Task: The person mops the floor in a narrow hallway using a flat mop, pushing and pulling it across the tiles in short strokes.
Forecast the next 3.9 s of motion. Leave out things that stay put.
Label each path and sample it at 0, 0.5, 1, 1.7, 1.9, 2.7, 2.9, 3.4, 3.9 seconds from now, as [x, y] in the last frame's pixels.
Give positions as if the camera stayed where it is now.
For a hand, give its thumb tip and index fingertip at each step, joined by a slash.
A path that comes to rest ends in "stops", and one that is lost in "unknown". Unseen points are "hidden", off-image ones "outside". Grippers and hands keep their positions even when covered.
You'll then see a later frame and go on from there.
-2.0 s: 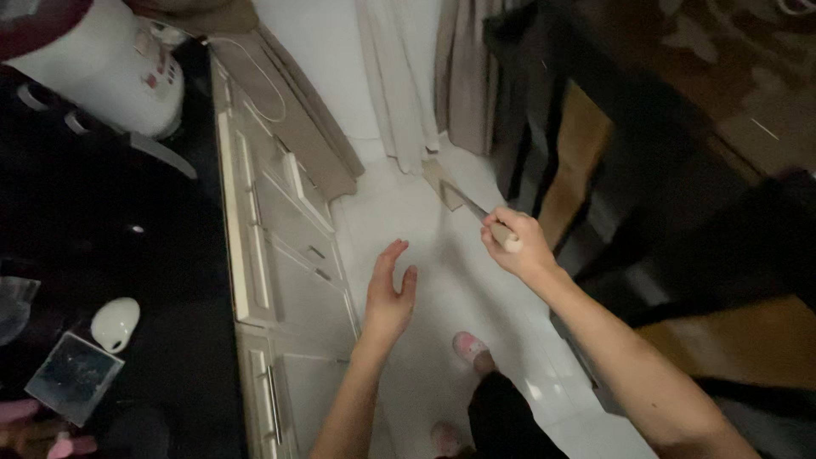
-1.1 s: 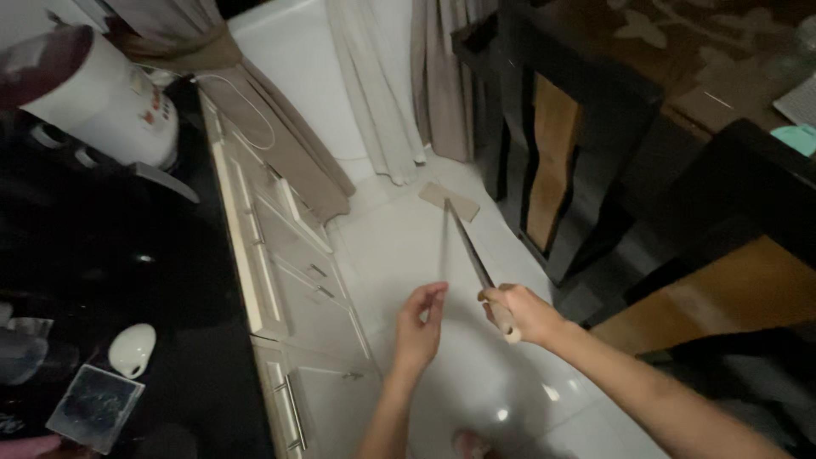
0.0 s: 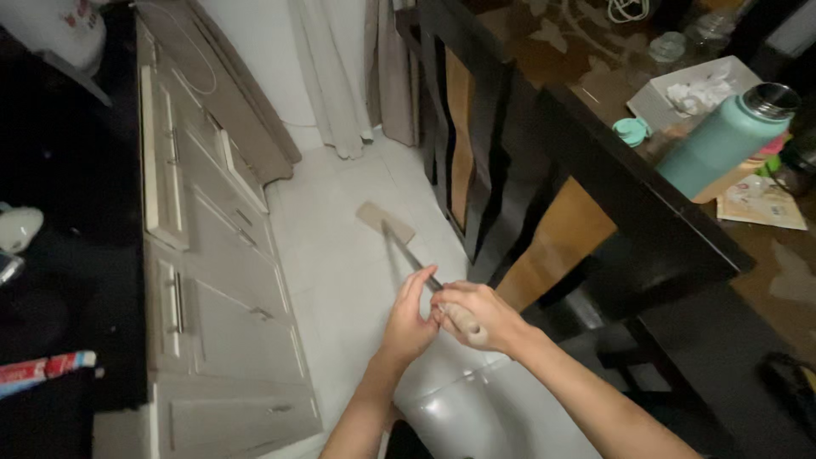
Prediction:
beige flat mop with metal pole: [404, 251] [384, 261] [336, 195] [324, 195] [321, 215] [304, 231] [299, 218] [311, 189] [295, 220]
left hand: [435, 310]/[434, 266] [438, 312]/[444, 291] [376, 258]/[359, 225] [334, 264]/[316, 236] [347, 264]/[323, 231] [347, 240]/[342, 217] [334, 248]/[335, 227] [319, 274]/[297, 251] [337, 264]/[298, 229]
right hand: [438, 317]/[435, 302] [431, 335]/[424, 326] [385, 255]/[366, 243] [347, 253]/[346, 241] [344, 256]/[339, 247] [324, 264]/[318, 263] [330, 276]/[317, 269] [351, 240]/[344, 221] [334, 242]/[323, 230]

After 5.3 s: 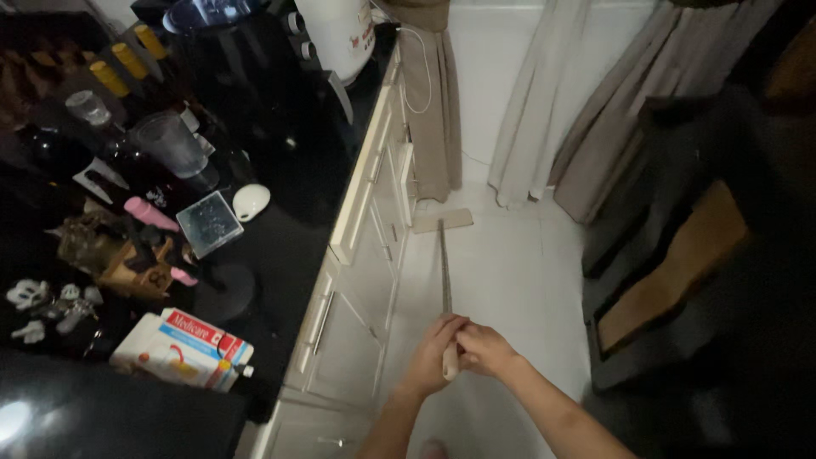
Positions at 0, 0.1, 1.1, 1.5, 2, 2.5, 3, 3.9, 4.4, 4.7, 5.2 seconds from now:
beige flat mop with metal pole: [445, 269] [444, 257] [487, 362] [507, 367] [492, 319] [505, 311] [584, 439] [595, 379] [592, 394] outside outside
left hand: [478, 358]/[464, 320] [476, 338]/[464, 305] [559, 441]/[531, 410] [570, 451]/[564, 418] [539, 414]/[536, 380] [539, 406]/[538, 374] outside outside outside outside outside
right hand: [461, 356]/[462, 349] [457, 341]/[455, 332] [493, 422]/[494, 406] [507, 438]/[517, 427] [493, 411]/[497, 404] [498, 395]/[499, 387] outside outside/[586, 455] outside outside outside

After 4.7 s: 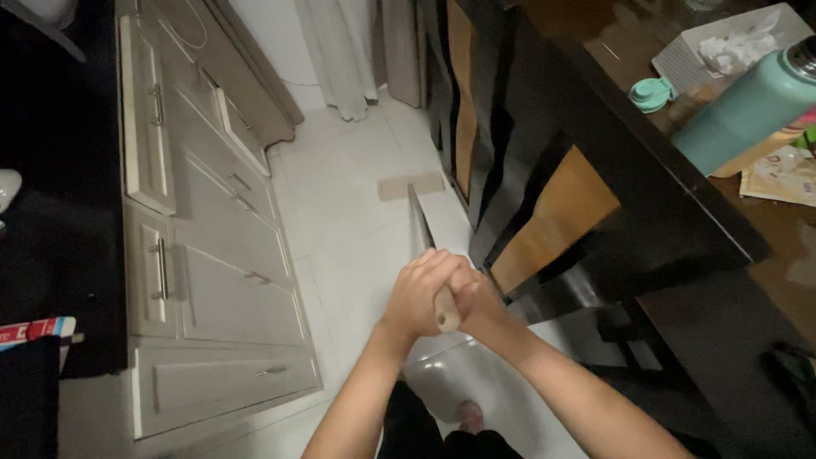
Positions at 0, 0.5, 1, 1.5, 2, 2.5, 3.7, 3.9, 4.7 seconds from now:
beige flat mop with metal pole: [422, 221] [437, 215] [427, 171] [425, 173] [428, 217] [393, 196] [361, 119] [371, 109] [340, 152]
left hand: [473, 287]/[464, 273] [504, 274]/[495, 259] [470, 229]/[467, 211] [480, 220]/[464, 212] [516, 238]/[494, 239] [454, 246]/[443, 234] [405, 161]/[399, 145] [422, 145]/[418, 132] [387, 198]/[380, 196]
right hand: [425, 296]/[434, 283] [461, 293]/[464, 284] [431, 240]/[432, 224] [441, 231]/[438, 221] [477, 259]/[475, 254] [425, 264]/[429, 258] [401, 186]/[397, 185] [414, 178]/[411, 177] [377, 214]/[375, 214]

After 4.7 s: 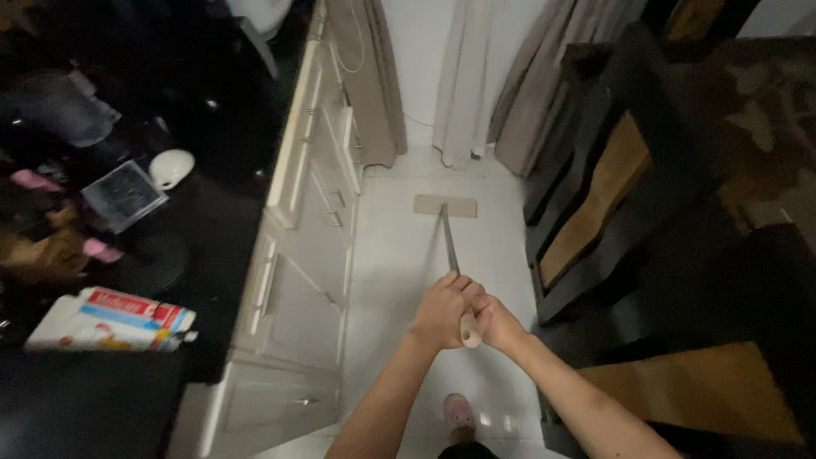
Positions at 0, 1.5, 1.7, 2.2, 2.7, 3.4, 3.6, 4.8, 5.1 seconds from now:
beige flat mop with metal pole: [450, 244] [371, 239] [377, 229] [368, 266] [330, 308] [299, 316] [310, 303] [350, 308] [368, 324]
left hand: [486, 312]/[478, 306] [400, 304]/[398, 287] [406, 291]/[400, 267] [393, 333]/[390, 323] [366, 385]/[362, 373] [316, 360]/[298, 377] [328, 338]/[304, 355] [381, 410]/[360, 370] [356, 435]/[362, 387]
right hand: [461, 314]/[459, 311] [391, 309]/[387, 303] [407, 296]/[394, 257] [416, 327]/[411, 293] [351, 368]/[335, 331] [322, 361]/[317, 338] [333, 338]/[328, 333] [366, 364]/[366, 352] [383, 374]/[376, 357]

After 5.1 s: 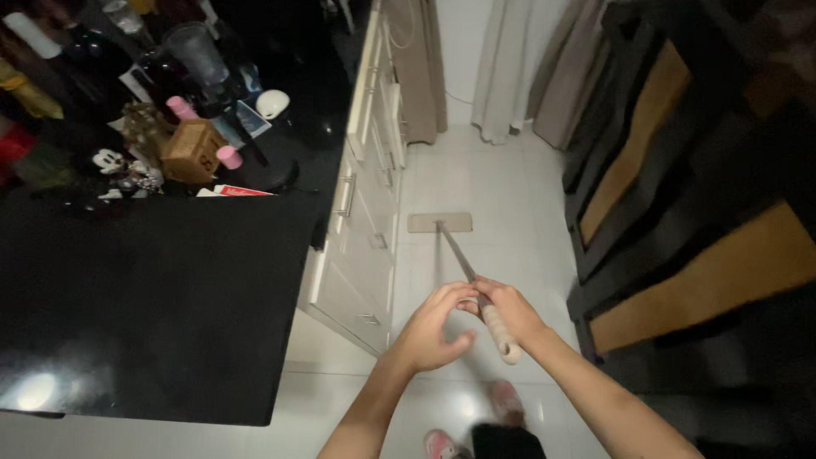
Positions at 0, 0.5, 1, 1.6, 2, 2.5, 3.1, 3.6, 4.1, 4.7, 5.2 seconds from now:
beige flat mop with metal pole: [459, 255] [488, 298] [548, 451] outside outside outside outside outside outside [531, 301] [511, 280]
left hand: [470, 335]/[475, 294] [488, 323]/[496, 313] outside outside outside outside outside outside outside [538, 361]/[543, 349] [506, 331]/[515, 325]
right hand: [476, 299]/[468, 285] [502, 366]/[511, 342] outside outside outside outside outside outside outside [521, 381]/[542, 402] [505, 365]/[512, 366]

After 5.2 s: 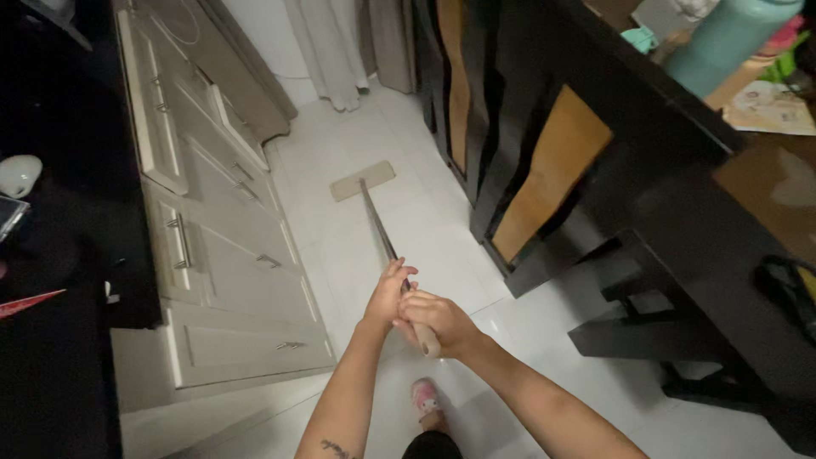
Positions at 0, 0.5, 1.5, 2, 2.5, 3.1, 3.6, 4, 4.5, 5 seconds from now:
beige flat mop with metal pole: [384, 237] [466, 320] outside [522, 381] [445, 308] [456, 284] [468, 406] outside outside [477, 339]
left hand: [409, 283]/[415, 273] [467, 335]/[475, 312] outside [543, 408]/[546, 389] [462, 351]/[466, 329] [443, 382]/[429, 346] outside/[484, 432] outside outside [525, 409]/[513, 399]
right hand: [398, 325]/[404, 323] [519, 416]/[535, 434] outside [581, 458]/[570, 451] [470, 386]/[462, 378] [479, 340]/[478, 323] outside outside outside outside

